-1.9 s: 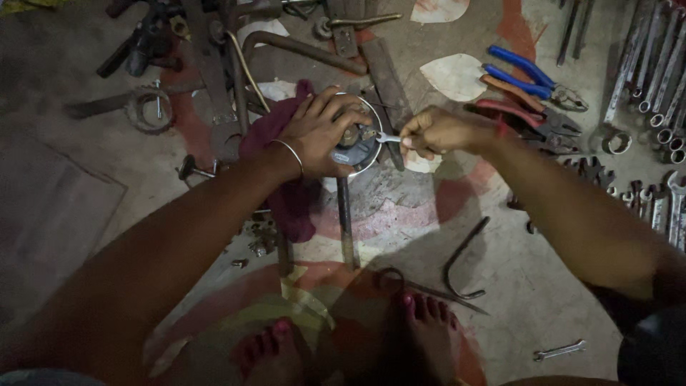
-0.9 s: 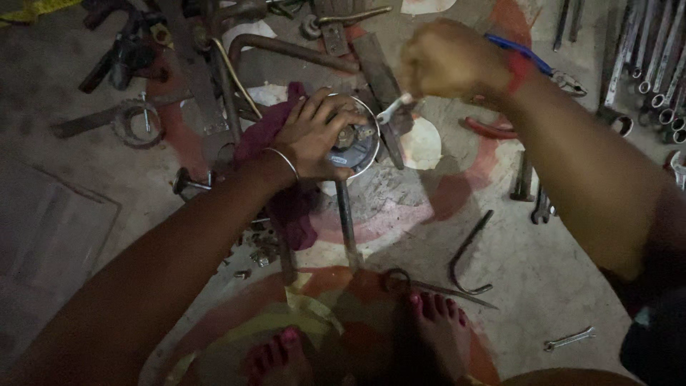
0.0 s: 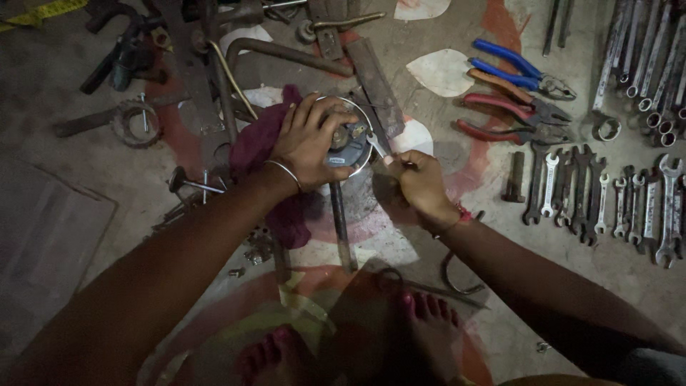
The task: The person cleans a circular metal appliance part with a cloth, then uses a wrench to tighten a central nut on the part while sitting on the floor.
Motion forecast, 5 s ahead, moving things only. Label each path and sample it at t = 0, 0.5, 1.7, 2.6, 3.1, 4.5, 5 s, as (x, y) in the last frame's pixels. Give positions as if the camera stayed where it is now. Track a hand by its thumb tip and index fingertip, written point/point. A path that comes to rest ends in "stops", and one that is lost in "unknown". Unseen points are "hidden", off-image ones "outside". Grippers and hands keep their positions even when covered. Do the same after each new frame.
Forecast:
small silver open-ended wrench: (381, 150) (387, 140) (385, 139) (403, 129) (452, 138) stops
left hand: (347, 174)/(352, 118) (348, 175)/(350, 116) (342, 172)/(349, 115) (342, 172)/(347, 112) (346, 175)/(352, 100) stops
right hand: (388, 159)/(389, 167) (397, 147)/(403, 153) (397, 144)/(400, 151) (424, 129)/(420, 125) (369, 136)/(369, 129) stops

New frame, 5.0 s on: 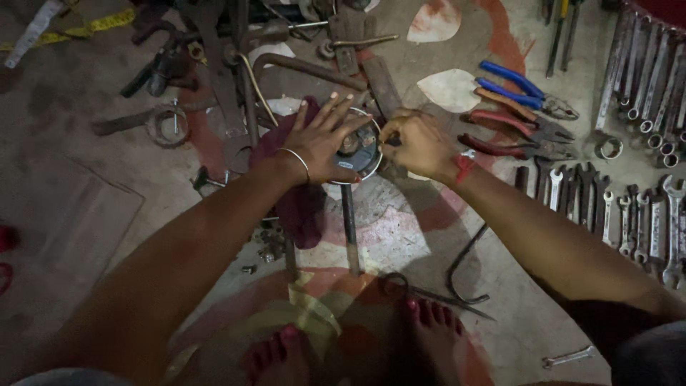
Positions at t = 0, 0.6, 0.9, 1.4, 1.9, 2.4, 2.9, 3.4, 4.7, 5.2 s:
left hand: (356, 187)/(369, 117) (352, 186)/(363, 113) (350, 189)/(360, 111) (354, 190)/(363, 113) (355, 189)/(363, 111) (353, 192)/(361, 112) (350, 191)/(359, 112) (329, 183)/(330, 122) stops

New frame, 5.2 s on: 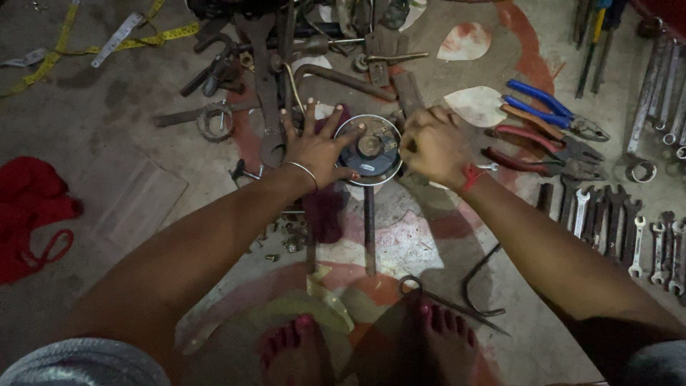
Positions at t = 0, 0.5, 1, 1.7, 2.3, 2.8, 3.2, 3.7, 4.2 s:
small silver open-ended wrench: (486, 167) (486, 167) (486, 167) (486, 167) (486, 167) (450, 164) (430, 162) (414, 162) (415, 153)
right hand: (405, 158)/(406, 151) (403, 158)/(404, 143) (413, 160)/(404, 147) (404, 158)/(404, 151) (404, 155)/(405, 150) (457, 181)/(455, 157) (437, 174)/(436, 164) (420, 170)/(419, 164) (421, 158)/(418, 155)

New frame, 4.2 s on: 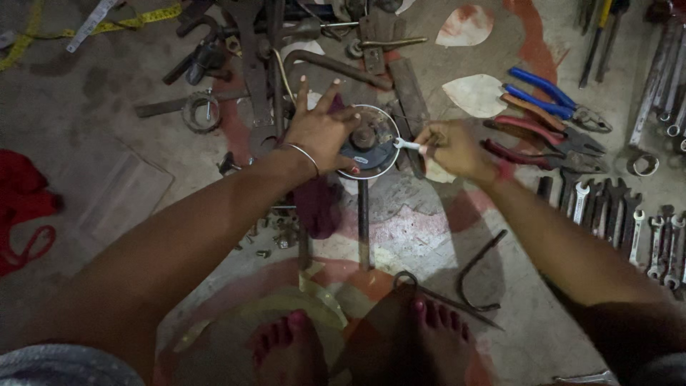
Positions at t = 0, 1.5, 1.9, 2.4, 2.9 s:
small silver open-ended wrench: (412, 145) (404, 136) (454, 148) (419, 148) (417, 153)
left hand: (353, 175)/(356, 119) (353, 172)/(361, 117) (367, 169)/(360, 106) (371, 175)/(382, 114) (372, 174)/(386, 116)
right hand: (418, 150)/(415, 147) (411, 145)/(410, 136) (451, 149)/(451, 142) (426, 154)/(425, 161) (429, 164)/(423, 156)

